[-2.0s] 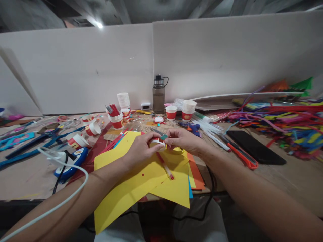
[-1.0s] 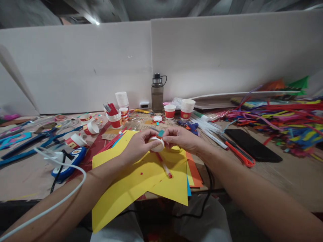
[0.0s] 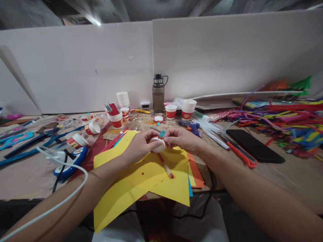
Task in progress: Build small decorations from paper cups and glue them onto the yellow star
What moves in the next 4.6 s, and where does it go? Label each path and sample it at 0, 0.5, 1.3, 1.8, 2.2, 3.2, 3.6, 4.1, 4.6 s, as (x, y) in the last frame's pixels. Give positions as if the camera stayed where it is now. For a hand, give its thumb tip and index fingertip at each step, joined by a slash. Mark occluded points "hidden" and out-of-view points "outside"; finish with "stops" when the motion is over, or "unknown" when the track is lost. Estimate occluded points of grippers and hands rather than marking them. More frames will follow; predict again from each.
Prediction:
white paper cup base with teal strip: (158, 145) (158, 145) (158, 145) (158, 145) (158, 145) (157, 141) (156, 137) stops
left hand: (162, 142)/(162, 138) (162, 143)/(161, 139) (162, 143)/(162, 139) (162, 143)/(162, 139) (162, 142)/(162, 138) (160, 135)/(159, 134) (159, 133)/(158, 132) (157, 131)/(153, 126) (156, 131)/(154, 129)
right hand: (162, 140)/(166, 141) (162, 140)/(166, 141) (161, 140)/(165, 142) (162, 140)/(166, 141) (162, 139)/(166, 141) (162, 139)/(162, 138) (161, 136)/(162, 134) (163, 132)/(163, 128) (163, 133)/(162, 130)

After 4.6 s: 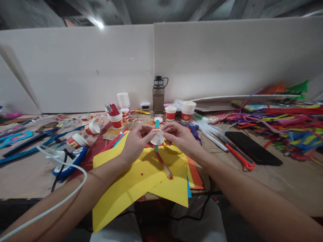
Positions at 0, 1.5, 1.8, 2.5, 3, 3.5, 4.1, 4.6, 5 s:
white paper cup base with teal strip: (157, 136) (158, 133) (159, 131) (155, 128) (149, 125) (143, 124) (137, 122) (146, 131) (145, 129)
scissors with yellow and red handles: (170, 147) (170, 147) (170, 147) (170, 147) (164, 140) (164, 138) (168, 132) (168, 135) (169, 136)
left hand: (156, 132)/(153, 130) (157, 133)/(155, 128) (157, 132)/(158, 137) (151, 127)/(152, 131) (144, 125)/(147, 128) (142, 125)/(142, 126) (137, 123)/(136, 124) (146, 130)/(145, 132) (145, 129)/(144, 130)
right hand: (162, 134)/(162, 131) (162, 134)/(161, 129) (164, 131)/(162, 130) (163, 131)/(164, 133) (164, 138)/(165, 141) (170, 143)/(170, 137) (170, 136)/(173, 129) (172, 140)/(173, 133) (173, 141)/(174, 135)

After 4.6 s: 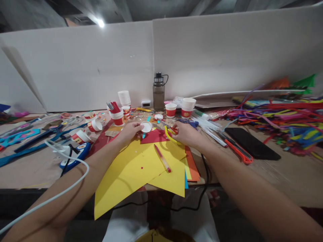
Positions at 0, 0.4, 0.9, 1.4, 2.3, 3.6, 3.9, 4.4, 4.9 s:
white paper cup base with teal strip: (146, 127) (145, 126) (147, 124) (147, 121) (143, 116) (148, 133) stops
thin red paper strip: (113, 139) (113, 139) (113, 139) (113, 139) (113, 139) (113, 139) (113, 139) (113, 139) (114, 131)
left hand: (146, 126)/(145, 128) (145, 125)/(144, 127) (146, 124)/(146, 124) (145, 122)/(146, 121) (142, 118)/(142, 118) (170, 164)/(163, 162) (171, 167)/(164, 165) (170, 167)/(167, 164) (168, 165)/(169, 163)
right hand: (172, 136)/(173, 130) (173, 137)/(174, 131) (175, 138)/(175, 133) (172, 133)/(172, 132) (173, 127)/(172, 128) (136, 129)/(135, 128) (127, 125)/(127, 126) (126, 132)/(123, 132) unknown

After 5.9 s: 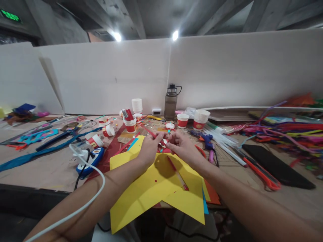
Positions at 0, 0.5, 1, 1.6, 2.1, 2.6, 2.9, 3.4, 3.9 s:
thin red paper strip: (151, 133) (158, 148) (166, 144) (172, 144) (172, 146) (170, 145) (170, 145) (171, 155) (175, 152)
left hand: (165, 132)/(167, 134) (156, 128)/(161, 130) (169, 136)/(167, 146) (180, 152)/(176, 158) (173, 141)/(177, 147) (172, 139)/(170, 149) (172, 141)/(177, 152) (177, 146)/(179, 155) (180, 153)/(182, 152)
right hand: (165, 144)/(169, 142) (167, 151)/(159, 145) (166, 148)/(166, 151) (169, 144)/(174, 144) (171, 143)/(177, 143) (170, 144)/(171, 144) (173, 139)/(175, 140) (171, 149)/(177, 151) (173, 142)/(179, 145)

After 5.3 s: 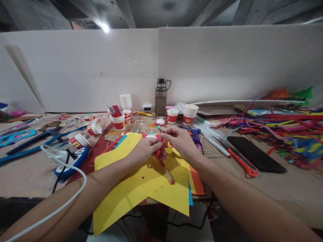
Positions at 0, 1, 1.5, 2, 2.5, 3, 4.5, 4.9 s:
thin red paper strip: (159, 147) (159, 148) (159, 140) (155, 134) (152, 135) (152, 135) (153, 132) (152, 133)
left hand: (166, 142)/(165, 151) (166, 143)/(166, 150) (161, 138)/(160, 144) (152, 130)/(149, 132) (151, 128)/(148, 132) (148, 125)/(147, 128) stops
right hand: (160, 134)/(164, 138) (161, 132)/(164, 135) (164, 128)/(167, 131) (162, 137)/(164, 140) (159, 143)/(161, 146) stops

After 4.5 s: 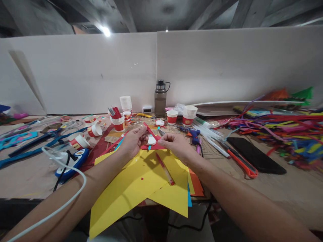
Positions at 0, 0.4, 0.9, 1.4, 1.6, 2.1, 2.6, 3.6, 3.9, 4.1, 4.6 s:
scissors with yellow and red handles: (166, 138) (166, 138) (166, 138) hidden hidden hidden hidden hidden (174, 127) (170, 129) (170, 140)
thin red paper strip: (152, 133) (151, 134) (152, 137) (154, 146) (156, 152) (158, 153) (159, 153) (151, 137) (149, 134) (147, 131) (143, 126)
left hand: (148, 126)/(146, 131) (148, 127)/(147, 131) (146, 125)/(147, 128) (155, 133)/(153, 138) (161, 140)/(157, 145) (163, 143)/(159, 147) (163, 143)/(159, 148) (153, 133)/(152, 135) (151, 131)/(151, 133) (149, 128)/(149, 131) (144, 122)/(145, 126)
right hand: (158, 142)/(161, 145) (157, 143)/(161, 146) (156, 144)/(161, 148) (159, 135)/(160, 139) (158, 136)/(158, 138) (159, 137)/(161, 142) (162, 134)/(163, 140) unknown

